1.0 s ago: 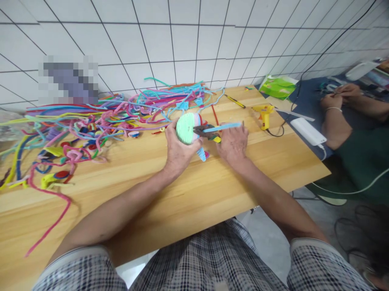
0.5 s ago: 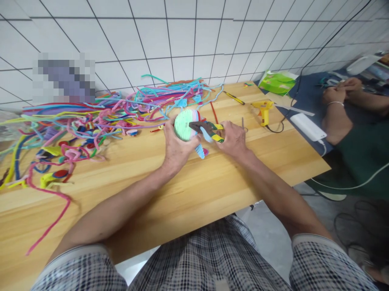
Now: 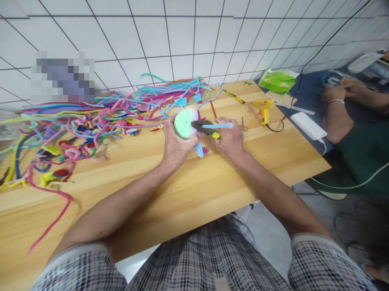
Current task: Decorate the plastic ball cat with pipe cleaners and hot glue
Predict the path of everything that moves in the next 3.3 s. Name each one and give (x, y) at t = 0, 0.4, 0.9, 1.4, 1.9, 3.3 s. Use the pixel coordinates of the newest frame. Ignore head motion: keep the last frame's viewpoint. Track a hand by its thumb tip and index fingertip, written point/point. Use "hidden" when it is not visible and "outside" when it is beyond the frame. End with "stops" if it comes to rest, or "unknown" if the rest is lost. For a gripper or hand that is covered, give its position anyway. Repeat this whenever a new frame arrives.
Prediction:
ball cat wrapped in green and pastel pipe cleaners: (186, 123) (183, 120) (181, 119) (188, 121) (197, 125) (193, 125)
yellow and black pliers: (207, 129) (217, 125) (252, 141) (259, 146) stops
light blue pipe cleaner: (218, 126) (213, 118) (210, 117) (222, 130) (225, 105) (205, 144)
left hand: (198, 135)/(178, 115) (195, 131)/(174, 111) (194, 129)/(173, 109) (201, 134)/(179, 111) (205, 140)/(188, 114) (204, 136)/(185, 118)
right hand: (212, 134)/(212, 121) (221, 134)/(227, 112) (253, 149)/(260, 136) (204, 129)/(203, 120) (207, 115)/(218, 125) (196, 137)/(203, 143)

